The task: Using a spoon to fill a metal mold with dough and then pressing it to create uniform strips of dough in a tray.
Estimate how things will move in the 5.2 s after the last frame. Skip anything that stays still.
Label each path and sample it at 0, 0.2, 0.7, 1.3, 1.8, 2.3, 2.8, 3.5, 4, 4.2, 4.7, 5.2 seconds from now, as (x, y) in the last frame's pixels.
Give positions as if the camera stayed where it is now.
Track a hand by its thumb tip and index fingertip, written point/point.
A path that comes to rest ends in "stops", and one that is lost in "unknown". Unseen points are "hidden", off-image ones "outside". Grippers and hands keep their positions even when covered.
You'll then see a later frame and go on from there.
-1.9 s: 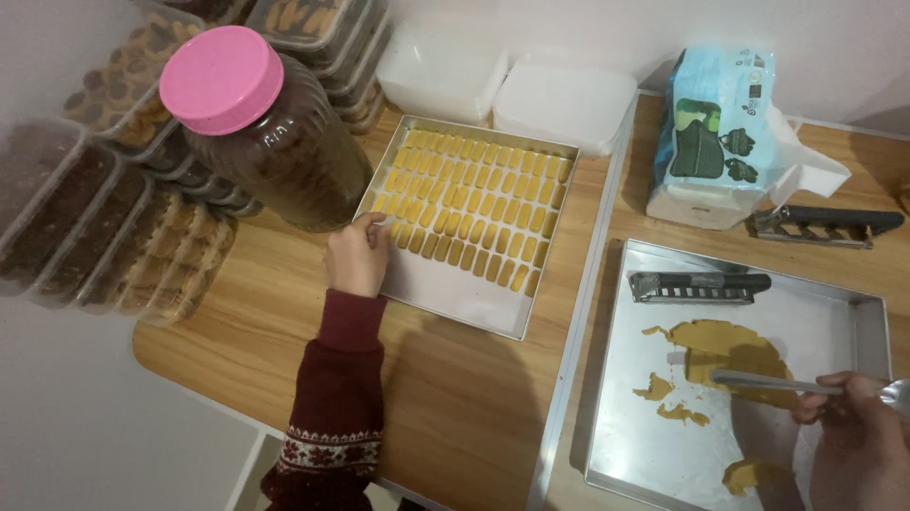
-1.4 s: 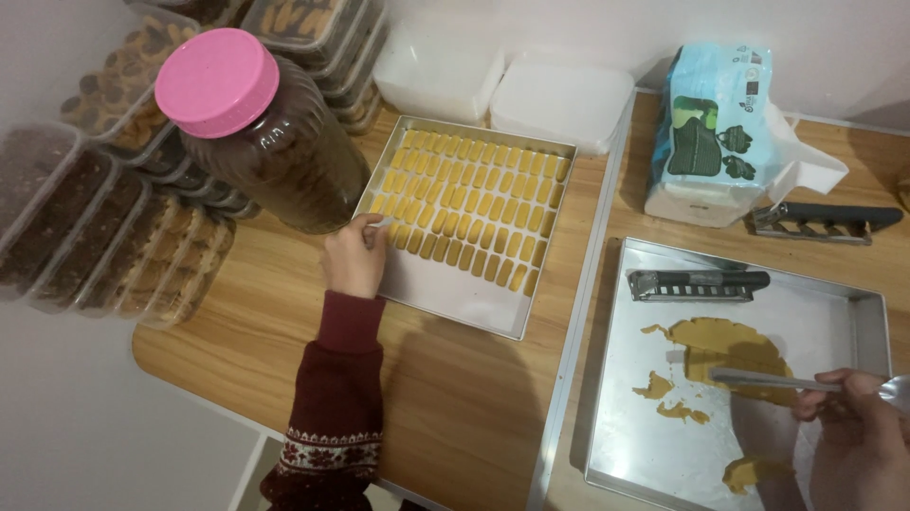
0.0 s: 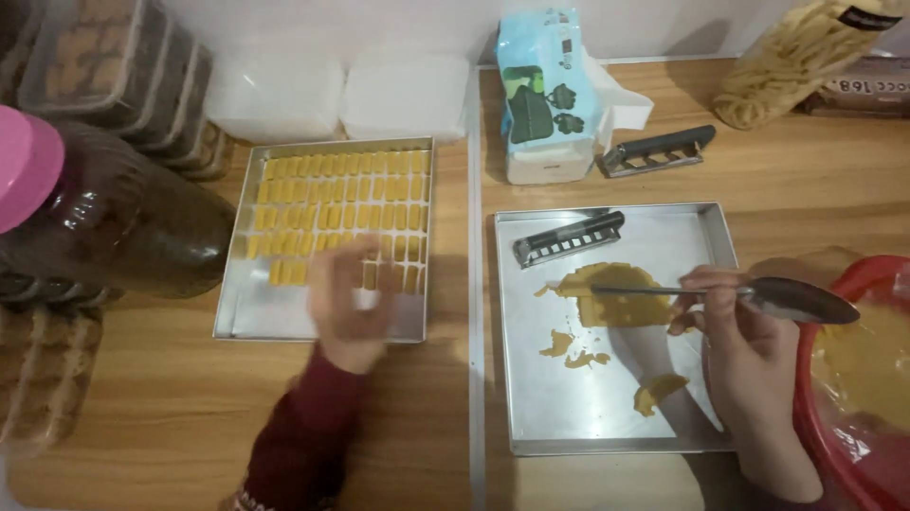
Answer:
metal spoon: (725, 292) (722, 290) (663, 260) (670, 244) (646, 237) (618, 255) (611, 257) (606, 257) (605, 257) (605, 255) (616, 242) (618, 240)
left hand: (379, 256)/(375, 241) (528, 310)/(534, 279) (565, 313)/(585, 291) (565, 322)/(572, 306) (564, 322)/(563, 317) stops
right hand: (716, 287)/(687, 291) (707, 288)/(670, 288) (639, 258)/(639, 253) (648, 257)/(650, 241) (623, 251)/(630, 248) (611, 265)/(614, 263) (606, 265)/(609, 260) (602, 266)/(606, 261) (593, 263)/(599, 264) (593, 263)/(600, 264) (605, 250)/(610, 258) (608, 248)/(614, 255)

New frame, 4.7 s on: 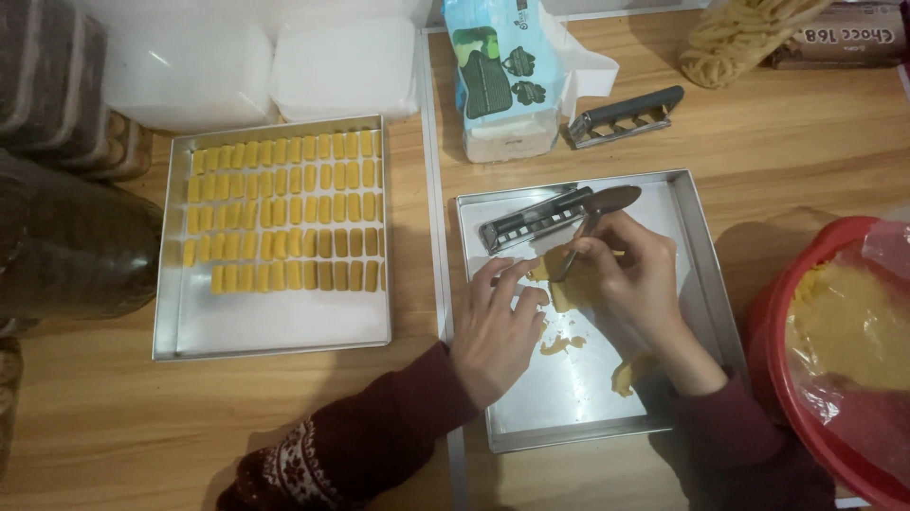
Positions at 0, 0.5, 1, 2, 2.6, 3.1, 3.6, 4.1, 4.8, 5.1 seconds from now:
metal spoon: (587, 227) (589, 224) (587, 218) (591, 213) (671, 251) (658, 267) (646, 279) (638, 284) stops
yellow dough strip: (559, 297) (559, 298) (559, 298) (559, 299) (571, 300) (561, 299) (552, 302) (543, 312) (540, 316) (568, 344)
left hand: (536, 314)/(539, 302) (533, 312)/(538, 303) (521, 316)/(537, 302) (547, 318)/(545, 279) (580, 345)/(544, 274) (566, 336)/(551, 286) (552, 316)/(552, 294) (556, 317)/(549, 293) (568, 332)/(556, 292) (579, 376)/(580, 322)
right hand: (576, 236)/(582, 245) (579, 233)/(586, 240) (573, 233)/(580, 234) (580, 232)/(588, 234) (648, 257)/(647, 262) (634, 267)/(639, 267) (620, 279)/(616, 284) (640, 275)/(616, 291) (636, 275)/(608, 289) (645, 268)/(618, 295)

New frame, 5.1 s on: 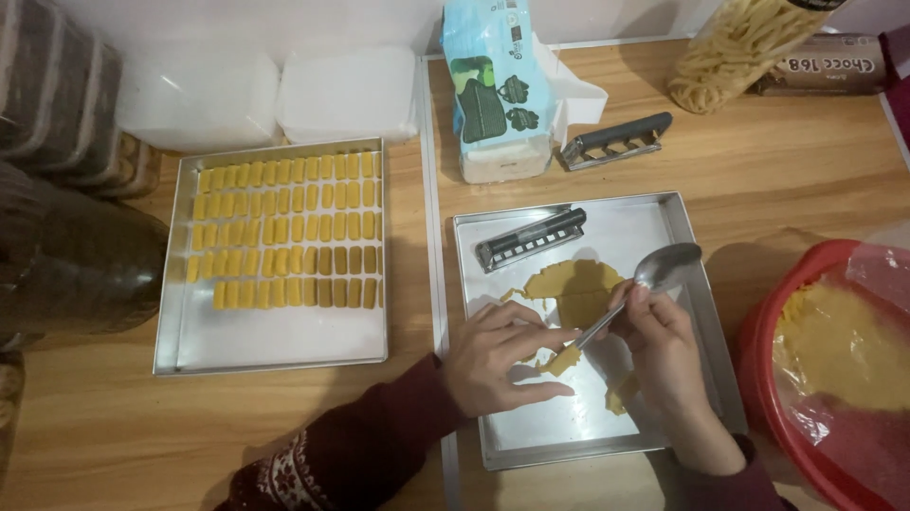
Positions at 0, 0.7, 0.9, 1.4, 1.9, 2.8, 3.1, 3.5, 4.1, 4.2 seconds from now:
metal spoon: (626, 302) (621, 303) (619, 303) (596, 316) (605, 310) (608, 303) (607, 304) (610, 304) stops
yellow dough strip: (563, 361) (560, 362) (560, 363) (564, 391) (562, 376) (531, 334) (531, 335) (535, 337) (563, 371) (563, 372)
left hand: (572, 392)/(573, 339) (566, 387)/(571, 346) (567, 385)/(574, 349) (566, 426)/(576, 379) (561, 438)/(579, 331) (552, 338)/(552, 320) (553, 340)/(554, 322) (557, 352)/(550, 311) (559, 402)/(568, 350) (560, 405)/(571, 352)
right hand: (637, 287)/(610, 313) (636, 286)/(597, 310) (633, 285)/(598, 310) (598, 300)/(586, 329) (612, 297)/(590, 319) (606, 298)/(593, 302) (606, 297)/(592, 299) (612, 292)/(590, 302) (621, 290)/(598, 308) (621, 291)/(598, 308)

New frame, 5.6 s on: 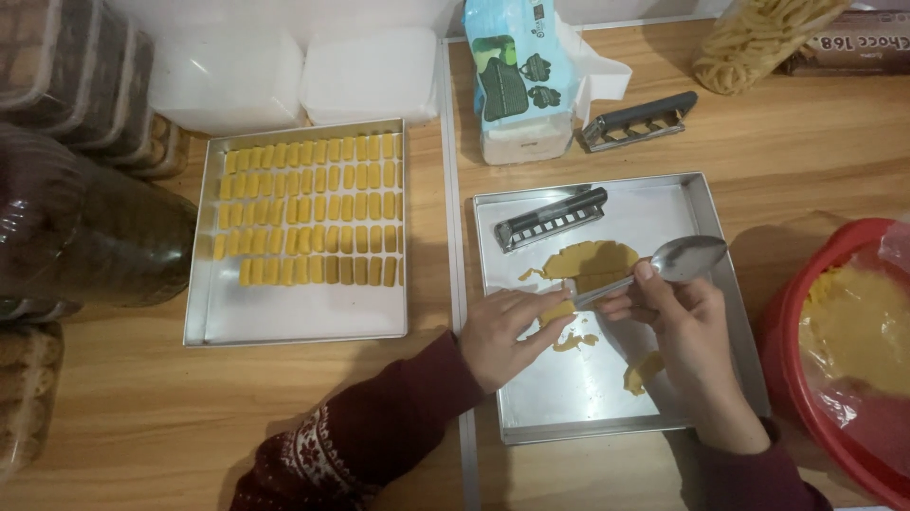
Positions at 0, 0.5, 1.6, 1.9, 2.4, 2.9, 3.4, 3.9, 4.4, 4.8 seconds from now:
metal spoon: (637, 280) (650, 276) (680, 270) (676, 271) (656, 288) (657, 288) (769, 288) (700, 296) (647, 292) (651, 297)
yellow dough strip: (556, 312) (556, 313) (549, 281) (556, 287) (569, 310) (570, 313) (573, 291) (569, 289) (560, 282) (568, 298)
left hand: (570, 321)/(571, 292) (570, 322)/(573, 295) (536, 273)/(548, 267) (541, 279)/(557, 269) (574, 323)/(576, 305) (575, 326)/(579, 308) (549, 275)/(578, 273) (545, 268)/(562, 276) (540, 266)/(554, 262) (555, 288)/(580, 279)
right hand: (641, 267)/(618, 276) (667, 264)/(643, 274) (693, 254)/(682, 269) (689, 257)/(674, 273) (660, 272)/(645, 288) (660, 271)/(649, 290) (791, 289)/(787, 278) (706, 284)/(742, 252) (659, 284)/(677, 273) (661, 286)/(677, 273)

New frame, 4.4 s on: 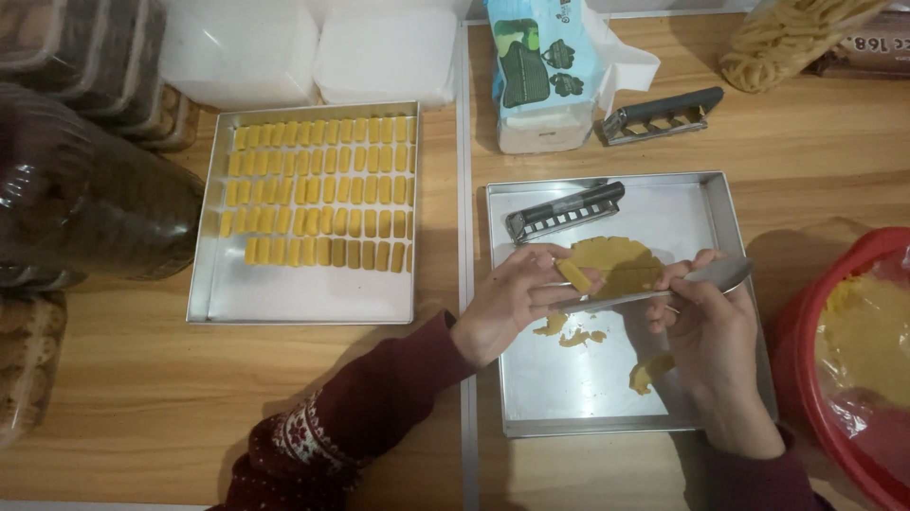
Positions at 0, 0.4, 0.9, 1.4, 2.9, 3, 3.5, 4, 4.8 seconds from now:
metal spoon: (663, 292) (667, 297) (665, 300) (665, 301) (665, 297) (666, 296) (715, 293) (684, 288) (672, 297)
yellow dough strip: (574, 277) (583, 293) (585, 306) (585, 308) (581, 295) (584, 299) (584, 300) (588, 323) (593, 346)
left hand: (556, 259)/(568, 257) (571, 283)/(596, 275) (578, 294)/(597, 285) (582, 296)/(602, 286) (583, 298)/(585, 281) (576, 289)/(586, 280) (572, 303)/(582, 246) (597, 344)/(604, 300) (579, 309)/(603, 277)
right hand: (676, 284)/(696, 274) (678, 287)/(696, 274) (678, 291)/(697, 272) (680, 291)/(698, 273) (682, 289)/(701, 276) (684, 289)/(702, 276) (737, 287)/(760, 266) (724, 284)/(736, 275) (679, 286)/(709, 272)

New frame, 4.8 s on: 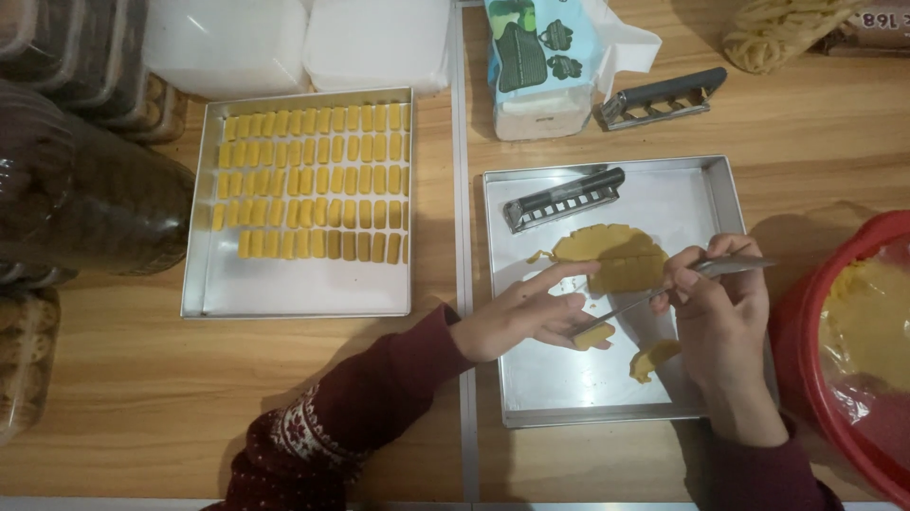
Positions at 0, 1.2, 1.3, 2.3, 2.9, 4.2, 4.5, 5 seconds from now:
metal spoon: (673, 285) (669, 288) (669, 288) (671, 285) (690, 281) (685, 277) (707, 278) (687, 279)
yellow dough strip: (593, 336) (586, 332) (585, 329) (583, 323) (585, 319) (584, 296) stops
left hand: (578, 299)/(602, 266) (577, 283)/(602, 276) (578, 282)/(606, 277) (575, 273)/(610, 295) (577, 276)/(604, 284) (556, 274)/(588, 258) stops
right hand: (680, 274)/(711, 259) (682, 284)/(708, 265) (682, 284)/(709, 266) (692, 279)/(714, 261) (717, 277)/(740, 262) (704, 274)/(739, 261) (728, 275)/(765, 260) (701, 278)/(743, 263)

